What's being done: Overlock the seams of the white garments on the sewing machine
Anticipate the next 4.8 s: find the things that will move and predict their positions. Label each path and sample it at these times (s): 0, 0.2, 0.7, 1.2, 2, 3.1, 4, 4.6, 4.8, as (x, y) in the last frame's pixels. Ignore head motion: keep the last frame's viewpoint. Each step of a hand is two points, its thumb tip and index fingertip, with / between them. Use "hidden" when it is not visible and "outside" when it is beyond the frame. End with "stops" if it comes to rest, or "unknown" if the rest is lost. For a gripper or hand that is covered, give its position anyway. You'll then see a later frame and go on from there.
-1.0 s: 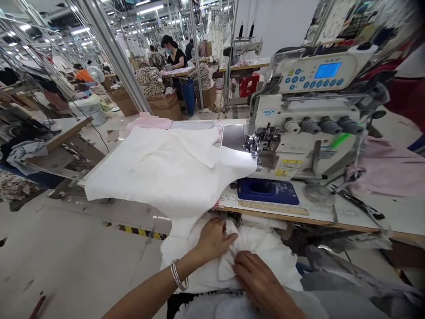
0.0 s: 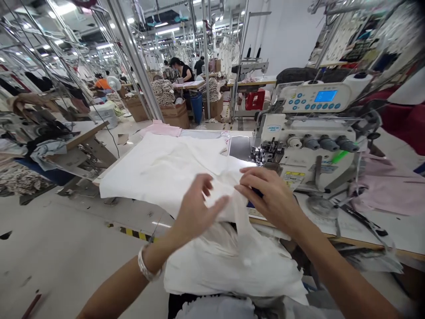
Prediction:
white garment panel: (236, 226) (239, 244) (232, 211) (210, 200) (190, 189) (200, 158) (210, 157) (204, 155) (204, 155)
white garment panel: (169, 173) (169, 173) (169, 173) (169, 173) (169, 173) (169, 173) (158, 165) stops
left hand: (225, 193)/(214, 182) (230, 202)/(227, 205) (163, 170)/(159, 172) (161, 178)/(172, 166) (167, 122)/(170, 125) (252, 187)/(246, 180) (255, 160)/(256, 161) (246, 163)/(244, 165) (247, 163)/(244, 164)
right hand: (237, 185)/(241, 191) (225, 167)/(233, 174) (270, 159)/(271, 159) unknown

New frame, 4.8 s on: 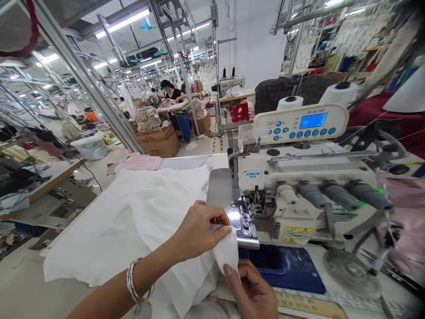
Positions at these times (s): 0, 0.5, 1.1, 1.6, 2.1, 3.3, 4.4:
white garment panel: (169, 220) (172, 226) (173, 227) (174, 230) (174, 231) (175, 222) (165, 210)
white garment panel: (113, 230) (114, 234) (111, 242) (111, 243) (108, 247) (114, 236) (97, 240)
left hand: (229, 226)/(226, 230) (243, 257)/(251, 233) (233, 243)/(249, 225) (249, 265)/(255, 266) (246, 281)/(256, 275) (233, 255)/(244, 238) (231, 196)/(239, 202)
right hand: (225, 268)/(228, 287) (240, 272)/(241, 275) (245, 265)/(244, 261) (246, 276)/(244, 269) (253, 274)/(247, 273) (248, 246)/(253, 267) (183, 272)/(182, 270)

